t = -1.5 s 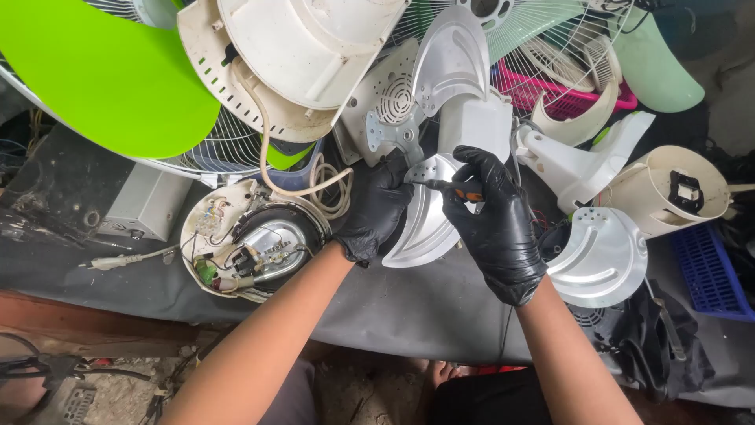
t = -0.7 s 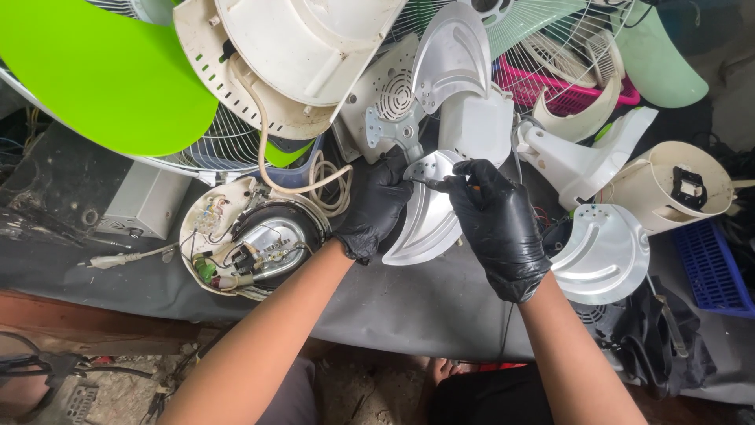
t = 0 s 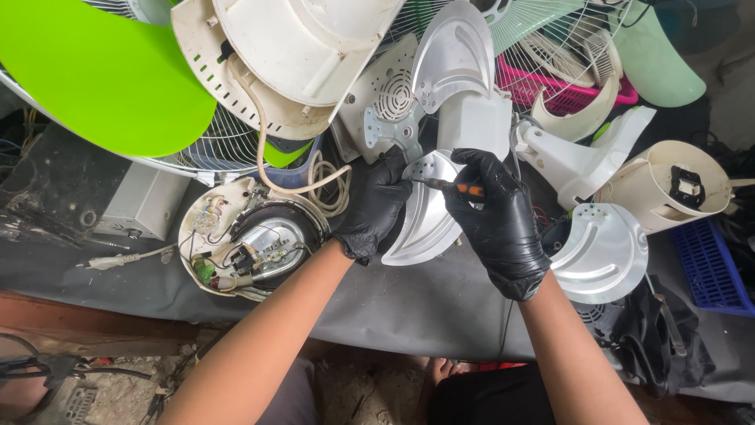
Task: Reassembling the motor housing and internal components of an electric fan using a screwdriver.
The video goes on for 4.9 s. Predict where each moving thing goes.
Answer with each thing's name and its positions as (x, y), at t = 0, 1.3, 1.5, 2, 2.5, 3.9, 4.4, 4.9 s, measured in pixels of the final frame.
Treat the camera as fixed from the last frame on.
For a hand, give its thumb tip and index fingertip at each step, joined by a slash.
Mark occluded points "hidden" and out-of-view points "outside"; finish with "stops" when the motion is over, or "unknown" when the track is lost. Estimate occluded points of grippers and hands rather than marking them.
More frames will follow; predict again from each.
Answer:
orange-handled pliers: (454, 188) (463, 186) (506, 181) (508, 207) (503, 207) (510, 225) stops
curved silver fan blade: (427, 214) (433, 212) (437, 210) (439, 209) (440, 209) (418, 236) stops
right hand: (446, 185)/(455, 158) (464, 190)/(473, 168) (507, 184)/(516, 169) (511, 214)/(509, 203) (511, 201)/(513, 201) (408, 186)/(421, 174) (415, 189)/(420, 181) (406, 178)/(417, 176)

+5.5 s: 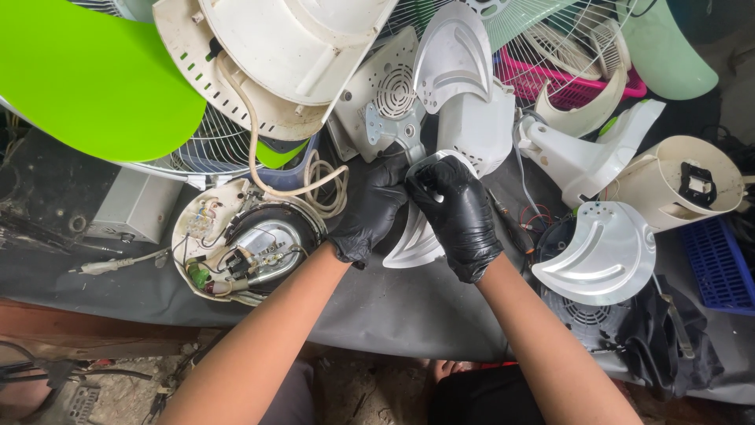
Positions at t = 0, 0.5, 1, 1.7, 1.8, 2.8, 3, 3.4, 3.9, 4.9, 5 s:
curved silver fan blade: (416, 234) (414, 236) (413, 239) (421, 230) (422, 229) (430, 215) (436, 209) (438, 207) (442, 209) (429, 215) (435, 209)
three-armed metal hub with silver blade: (429, 93) (429, 92) (434, 92) (434, 92) (434, 94) (432, 90) (433, 92) (433, 93) (439, 95) (468, 101) (459, 95)
left hand: (421, 177)/(426, 154) (418, 173)/(427, 168) (418, 160)/(432, 165) (422, 169)/(433, 165) (420, 168)/(431, 165) (428, 178)/(428, 152) (428, 176)/(425, 148) (429, 181)/(424, 152) (430, 177)/(422, 152) (408, 150)/(416, 149) (418, 144)/(408, 139)
right hand: (400, 178)/(415, 179) (403, 163)/(408, 177) (414, 175)/(411, 188) (399, 175)/(404, 179) (400, 177)/(406, 181) (439, 174)/(445, 173) (473, 174)/(480, 172) (486, 214)/(482, 202) (476, 171)/(472, 170) (426, 174)/(434, 150) (433, 169)/(443, 145)

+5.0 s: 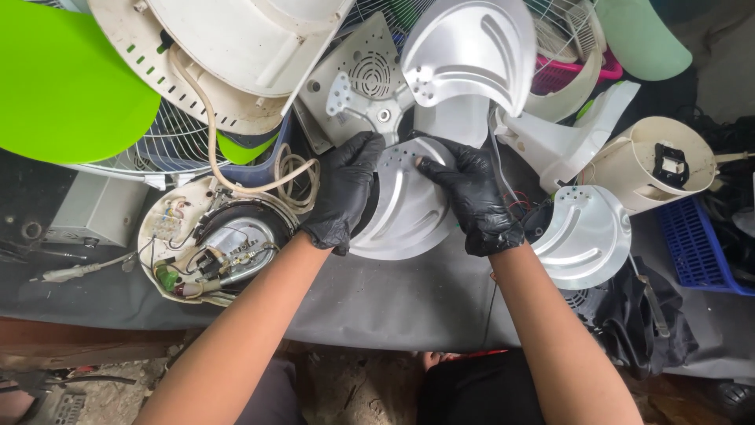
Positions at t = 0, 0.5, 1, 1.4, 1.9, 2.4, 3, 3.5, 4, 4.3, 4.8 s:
orange-handled pliers: (490, 214) (490, 214) (490, 214) (490, 214) (490, 214) (490, 214) hidden hidden (482, 200) (482, 200) (487, 184)
curved silver fan blade: (407, 201) (511, 195) (564, 226) (545, 228) (539, 232) (593, 233) stops
three-armed metal hub with silver blade: (427, 83) (430, 106) (461, 142) (459, 149) (460, 149) (454, 145) (462, 157) (418, 165) (394, 177) (391, 190) (400, 196)
left hand: (387, 135)/(379, 131) (398, 154)/(391, 146) (409, 180)/(411, 180) (404, 184)/(403, 178) (416, 184)/(416, 179) (387, 168)/(393, 166) (346, 128)/(367, 111) (391, 139)/(379, 129) (381, 150)/(373, 144) (395, 167)/(390, 161) (401, 160)/(395, 155)
right hand: (403, 160)/(412, 135) (552, 145)/(563, 142) (624, 196)/(624, 194) (605, 196)/(622, 185) (597, 192)/(611, 192) (560, 176)/(593, 142) (531, 167)/(542, 154) (453, 206)/(465, 185) (484, 191)/(487, 178) (485, 210)/(489, 202) (494, 187)/(492, 184)

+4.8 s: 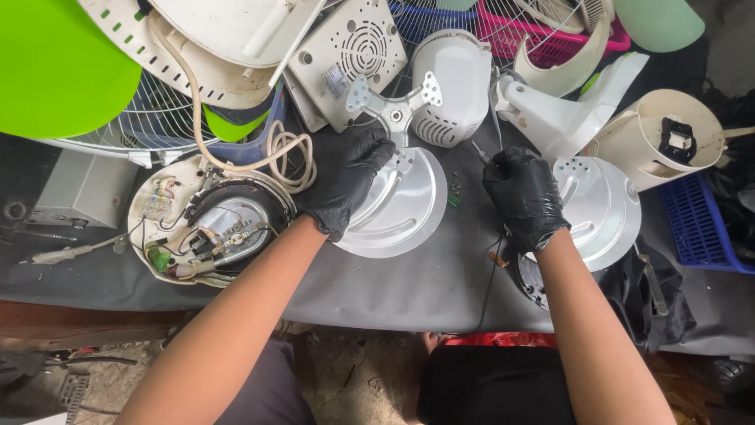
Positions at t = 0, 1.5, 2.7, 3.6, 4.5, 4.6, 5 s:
orange-handled pliers: (487, 162) (437, 147) (415, 160) (425, 160) stops
left hand: (397, 135)/(391, 130) (388, 142)/(384, 140) (398, 152)/(392, 139) (393, 150)/(388, 135) (384, 154)/(382, 146) (386, 145)/(385, 137) (394, 149)/(393, 138)
right hand: (493, 165)/(492, 161) (429, 133)/(439, 120) (410, 161)/(412, 145) (428, 142)/(445, 163) (434, 151)/(434, 140) (425, 148)/(426, 130) (433, 145)/(445, 148)

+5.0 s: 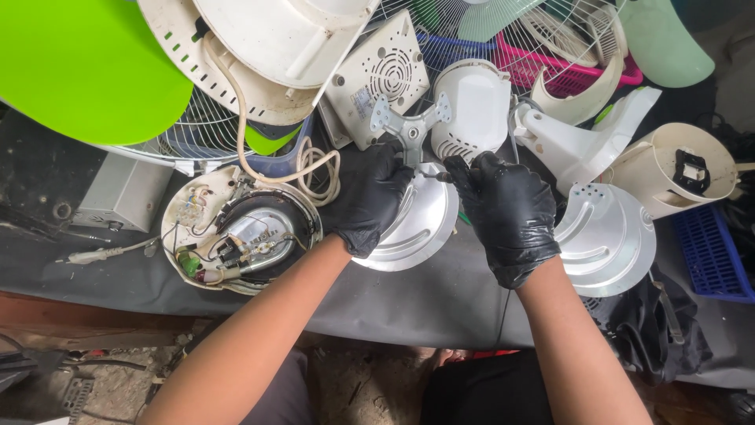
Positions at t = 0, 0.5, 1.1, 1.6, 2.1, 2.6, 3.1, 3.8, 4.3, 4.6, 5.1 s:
right hand: (462, 166)/(472, 169) (457, 162)/(462, 149) (464, 170)/(466, 167) (464, 166)/(467, 154) (453, 173)/(461, 149) (456, 171)/(467, 155) (457, 171)/(465, 158) (463, 172)/(471, 166) (446, 173)/(461, 147) (451, 176)/(460, 147) (455, 171)/(465, 150)

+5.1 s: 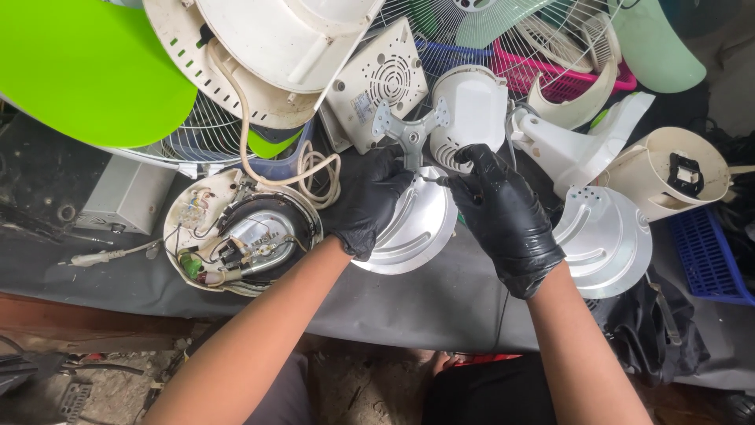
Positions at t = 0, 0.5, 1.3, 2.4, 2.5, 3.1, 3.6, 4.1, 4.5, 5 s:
orange-handled pliers: (449, 181) (453, 179) (453, 180) (456, 181) (454, 182) (455, 181) (454, 182) (460, 188) (503, 180) hidden
right hand: (453, 174)/(462, 153) (463, 172)/(469, 157) (454, 180)/(461, 149) (458, 178)/(467, 148) (454, 177)/(457, 148) (452, 178)/(459, 147) (451, 181)/(455, 152) (461, 188)/(461, 161) (502, 180)/(507, 163) (496, 196)/(498, 189)

